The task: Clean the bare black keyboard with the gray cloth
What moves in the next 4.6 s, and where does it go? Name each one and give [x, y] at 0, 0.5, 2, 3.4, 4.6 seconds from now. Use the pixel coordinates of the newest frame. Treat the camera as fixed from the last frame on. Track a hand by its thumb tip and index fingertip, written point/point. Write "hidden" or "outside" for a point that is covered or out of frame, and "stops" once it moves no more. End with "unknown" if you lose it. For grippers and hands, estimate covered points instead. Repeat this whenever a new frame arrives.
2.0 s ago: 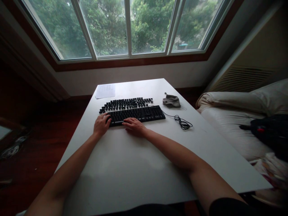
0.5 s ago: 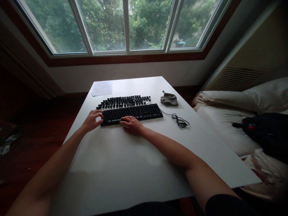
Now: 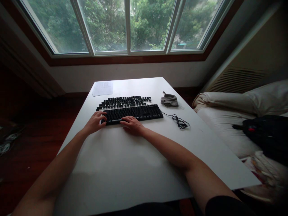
black keycap: [97, 110] [97, 110] [97, 110] [98, 109] [101, 118]
left hand: [105, 122]/[106, 122] [105, 122]/[106, 122] [108, 124]/[109, 117] [98, 110]/[98, 108] [100, 121]/[102, 118]

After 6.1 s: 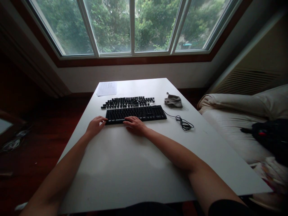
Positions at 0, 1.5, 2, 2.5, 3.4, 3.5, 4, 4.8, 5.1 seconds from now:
left hand: [106, 122]/[108, 120] [105, 122]/[107, 120] [106, 122]/[107, 121] [107, 124]/[109, 120] [111, 127]/[109, 116] [110, 127]/[109, 116] [114, 129]/[115, 119] [112, 126]/[114, 118] [101, 114]/[102, 111]

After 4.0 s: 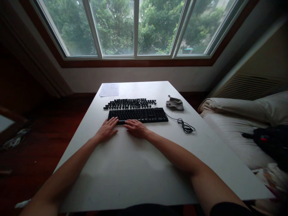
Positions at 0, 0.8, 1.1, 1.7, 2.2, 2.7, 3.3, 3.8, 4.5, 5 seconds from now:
wide black keycap: [106, 108] [106, 108] [106, 108] [106, 107] [106, 109] [111, 112] [111, 118] stops
left hand: [117, 130]/[119, 119] [115, 127]/[117, 118] [104, 114]/[105, 111] [106, 110]/[106, 107] [106, 111]/[106, 110] [112, 114]/[113, 113] [111, 119]/[112, 118] [111, 120]/[112, 119] [113, 116]/[112, 117] [112, 116]/[113, 111]
right hand: [128, 130]/[124, 127] [130, 127]/[127, 126] [129, 129]/[127, 127] [130, 127]/[128, 125] [130, 127]/[128, 126] [130, 127]/[128, 126] [130, 127]/[128, 126] [130, 127]/[128, 126] [130, 127]/[128, 126] [132, 125]/[129, 124]

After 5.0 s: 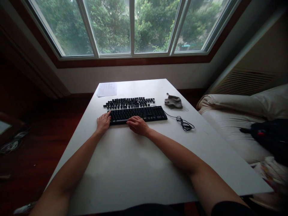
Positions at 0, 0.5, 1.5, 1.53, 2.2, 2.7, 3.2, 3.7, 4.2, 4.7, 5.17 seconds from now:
wide black keycap: [111, 118] [110, 119] [108, 117] [108, 117] [106, 118] [108, 119] [108, 118] [105, 116] [106, 117] [108, 119] [108, 119]
left hand: [110, 116]/[110, 111] [109, 116]/[109, 112] [108, 118]/[108, 114] [109, 118]/[108, 114] [106, 118]/[107, 116] [109, 119]/[110, 119] [108, 118]/[109, 117] [105, 114]/[107, 114] [106, 118]/[108, 115] [108, 120]/[110, 118] [108, 120]/[110, 119]

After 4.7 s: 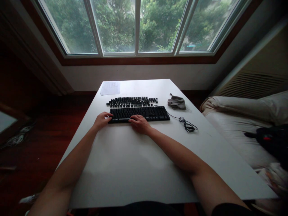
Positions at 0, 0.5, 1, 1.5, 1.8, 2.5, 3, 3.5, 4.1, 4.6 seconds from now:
left hand: [111, 118]/[113, 116] [111, 118]/[113, 117] [112, 116]/[112, 117] [112, 117]/[110, 116] [110, 115]/[110, 115] [112, 115]/[110, 115] [111, 118]/[110, 115] [109, 116]/[109, 114] [107, 115]/[107, 116] [106, 114]/[106, 115]
right hand: [133, 125]/[129, 122] [132, 125]/[129, 122] [132, 125]/[129, 122] [132, 125]/[128, 122] [132, 125]/[129, 122] [132, 125]/[129, 122] [135, 120]/[134, 118] [132, 120]/[132, 120] [113, 106]/[113, 106] [107, 106]/[106, 104]

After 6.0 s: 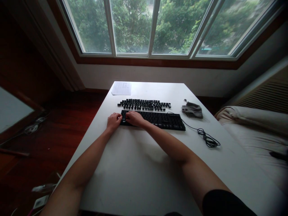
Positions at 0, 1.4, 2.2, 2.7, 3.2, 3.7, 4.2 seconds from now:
small black keycap: hidden [125, 106] [127, 109] [129, 118] stops
left hand: [121, 117]/[122, 118] [126, 121]/[126, 118] [126, 123]/[127, 119] [127, 123]/[128, 118] stops
right hand: [127, 121]/[128, 120] [126, 107]/[126, 106] [128, 109]/[128, 109] [131, 120]/[130, 119] stops

